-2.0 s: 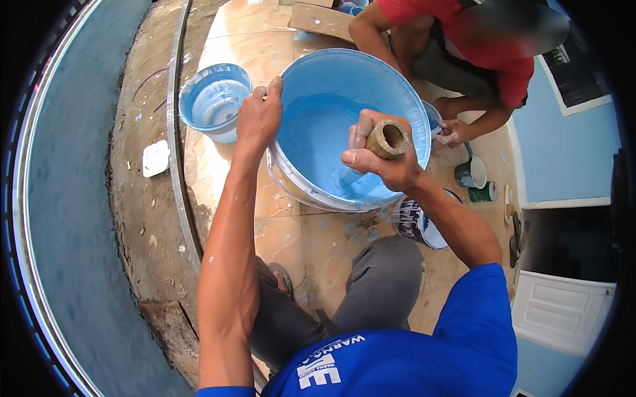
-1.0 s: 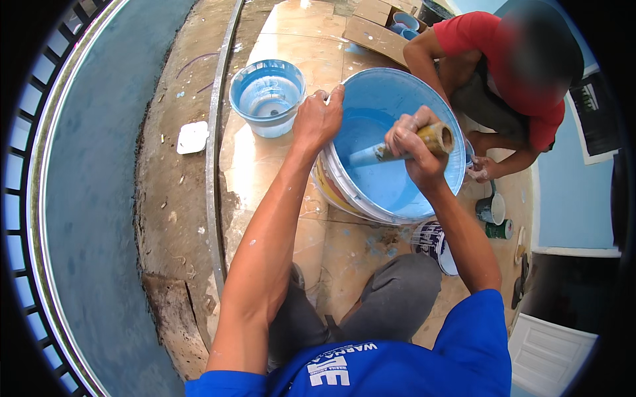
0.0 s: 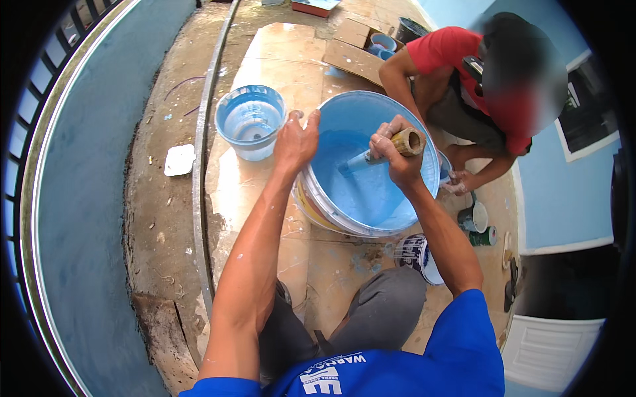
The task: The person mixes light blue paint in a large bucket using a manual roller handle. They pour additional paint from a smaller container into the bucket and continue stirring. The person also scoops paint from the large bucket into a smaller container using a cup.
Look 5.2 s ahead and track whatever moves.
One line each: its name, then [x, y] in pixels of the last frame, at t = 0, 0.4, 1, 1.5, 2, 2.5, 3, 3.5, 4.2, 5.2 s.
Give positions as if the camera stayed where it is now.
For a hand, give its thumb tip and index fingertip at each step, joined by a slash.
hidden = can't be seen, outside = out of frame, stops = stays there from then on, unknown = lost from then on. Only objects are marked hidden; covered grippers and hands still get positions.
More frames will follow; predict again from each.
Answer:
bamboo stirring stick: [383, 153] [385, 186] [389, 143] [372, 157] [395, 158] [363, 125] [372, 174] [348, 160] [351, 169] [324, 191]
right hand: [373, 137]/[385, 145] [356, 181]/[371, 185] [363, 137]/[377, 142] [356, 137]/[368, 145] [375, 142]/[390, 151] [335, 116]/[351, 124] [340, 166]/[356, 174] [323, 160]/[343, 162] [317, 163]/[337, 167] [302, 190]/[321, 187]

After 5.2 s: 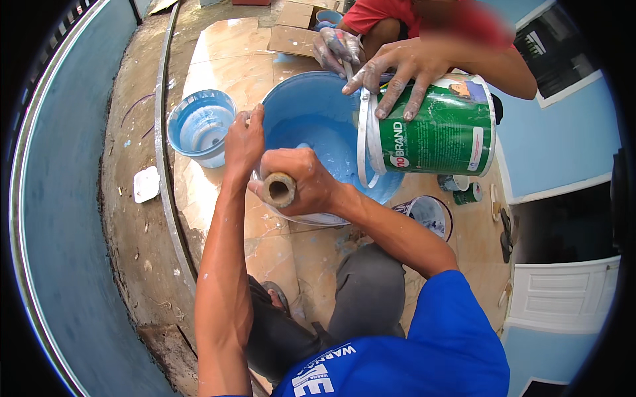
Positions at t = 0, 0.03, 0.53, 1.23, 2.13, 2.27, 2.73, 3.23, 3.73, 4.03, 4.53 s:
bamboo stirring stick: [283, 185] [282, 180] [323, 167] [323, 148] [333, 145] [333, 149] [349, 174] [324, 140] [344, 151] [329, 136] [343, 160]
right hand: [260, 189]/[279, 182] [262, 181]/[280, 174] [283, 167]/[303, 168] [285, 142]/[304, 148] [298, 139]/[315, 145] [297, 145]/[315, 149] [316, 169]/[335, 173] [309, 123]/[323, 129] [316, 139]/[335, 145] [313, 123]/[329, 130] [322, 150]/[341, 155]

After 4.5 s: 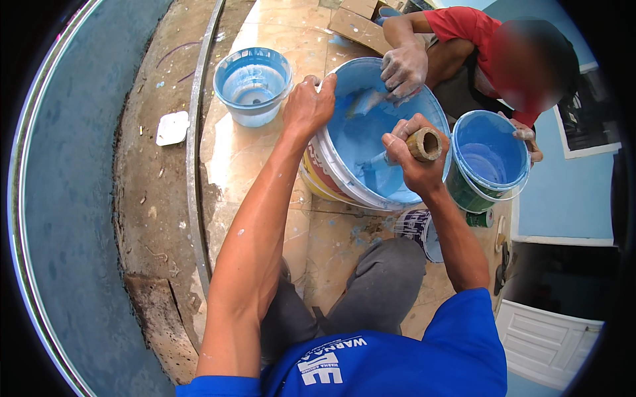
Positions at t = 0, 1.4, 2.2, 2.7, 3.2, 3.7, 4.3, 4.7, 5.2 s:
bamboo stirring stick: [404, 152] [413, 161] [420, 147] [407, 150] [400, 137] [414, 152] [431, 147] [433, 139] [432, 170]
right hand: [386, 137]/[403, 147] [400, 145]/[417, 151] [408, 128]/[422, 137] [405, 127]/[419, 134] [406, 121]/[418, 128] [415, 129]/[426, 135] [422, 132]/[433, 139] [417, 128]/[429, 137] [413, 161]/[428, 168]

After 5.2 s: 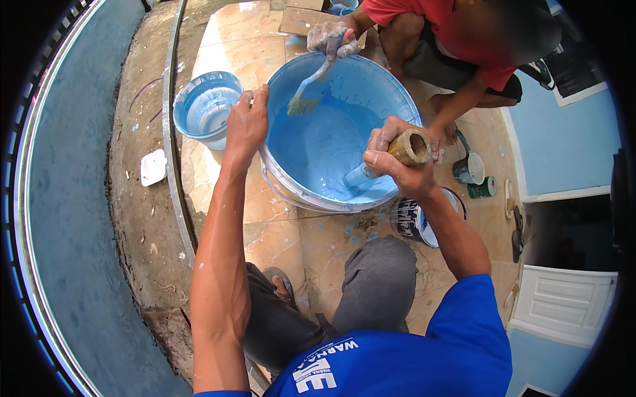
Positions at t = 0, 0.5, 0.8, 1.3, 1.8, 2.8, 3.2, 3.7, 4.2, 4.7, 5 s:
bamboo stirring stick: [389, 160] [339, 128] [351, 120] [340, 144] [389, 112] [388, 166] [347, 117] [363, 134] [330, 127] [348, 125] [339, 138]
large white bucket of light blue paint: [341, 132] [339, 132] [339, 131] [325, 128] [322, 129] [337, 131] [338, 129] [338, 130] [337, 129] [332, 131] [331, 132]
left hand: [262, 84]/[260, 97] [258, 86]/[258, 93] [257, 85]/[255, 91] [248, 87]/[242, 88] [249, 85]/[245, 91] [262, 85]/[258, 96] [263, 85]/[261, 98] [265, 85]/[261, 96] [267, 85]/[260, 95] stops
right hand: [363, 155]/[383, 158] [308, 110]/[325, 117] [306, 106]/[324, 116] [303, 147]/[325, 150] [362, 96]/[376, 102] [375, 151]/[391, 156] [324, 101]/[339, 107] [334, 135]/[355, 138] [304, 112]/[321, 117] [327, 120]/[345, 123] [315, 129]/[335, 128]

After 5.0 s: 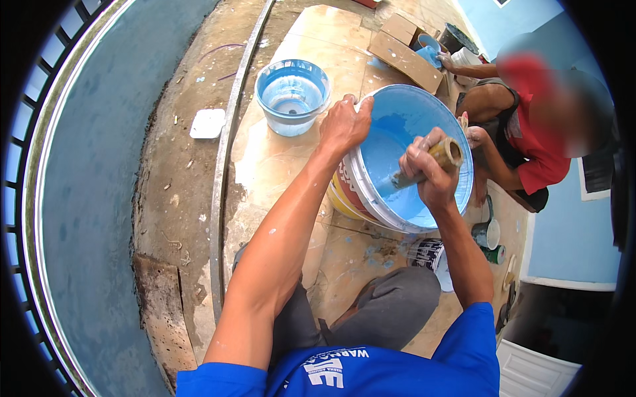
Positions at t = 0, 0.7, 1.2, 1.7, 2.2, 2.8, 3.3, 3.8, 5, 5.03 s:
bamboo stirring stick: [423, 167] [420, 168] [429, 153] [422, 138] [427, 145] [426, 157] [439, 181] [438, 191] [416, 150] [415, 151]
left hand: [369, 98]/[352, 103] [372, 100]/[355, 105] [369, 98]/[350, 101] [365, 96]/[350, 101] [358, 95]/[346, 98] [351, 95]/[340, 98] [349, 95]/[333, 95] [347, 97]/[332, 98] [355, 103]/[341, 107] [355, 103]/[341, 108]
right hand: [408, 151]/[422, 158] [409, 149]/[423, 156] [411, 136]/[423, 145] [398, 126]/[411, 135] [409, 122]/[417, 135] [403, 153]/[418, 162] [411, 159]/[423, 171] [418, 167]/[429, 179] [398, 130]/[408, 143] [395, 132]/[405, 145]

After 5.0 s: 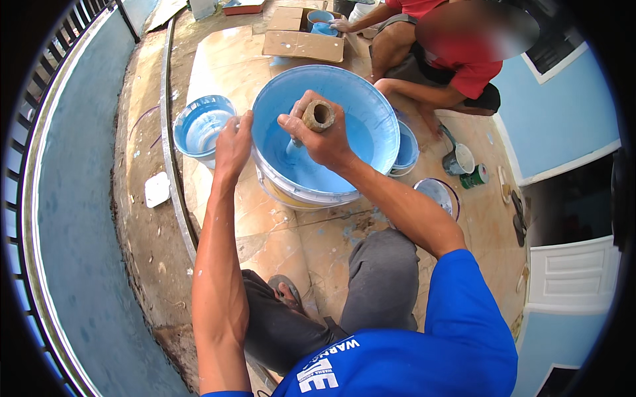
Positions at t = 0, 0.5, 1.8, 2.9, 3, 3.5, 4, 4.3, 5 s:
bamboo stirring stick: [309, 125] [360, 156] [314, 129] [379, 126] [369, 113] [340, 102] [372, 155] [379, 132] [306, 113]
right hand: [281, 120]/[297, 125] [349, 144]/[363, 147] [287, 121]/[306, 125] [374, 111]/[388, 115] [361, 94]/[375, 101] [319, 90]/[333, 96] [369, 142]/[383, 144] [404, 105]/[418, 102] [282, 109]/[299, 111]

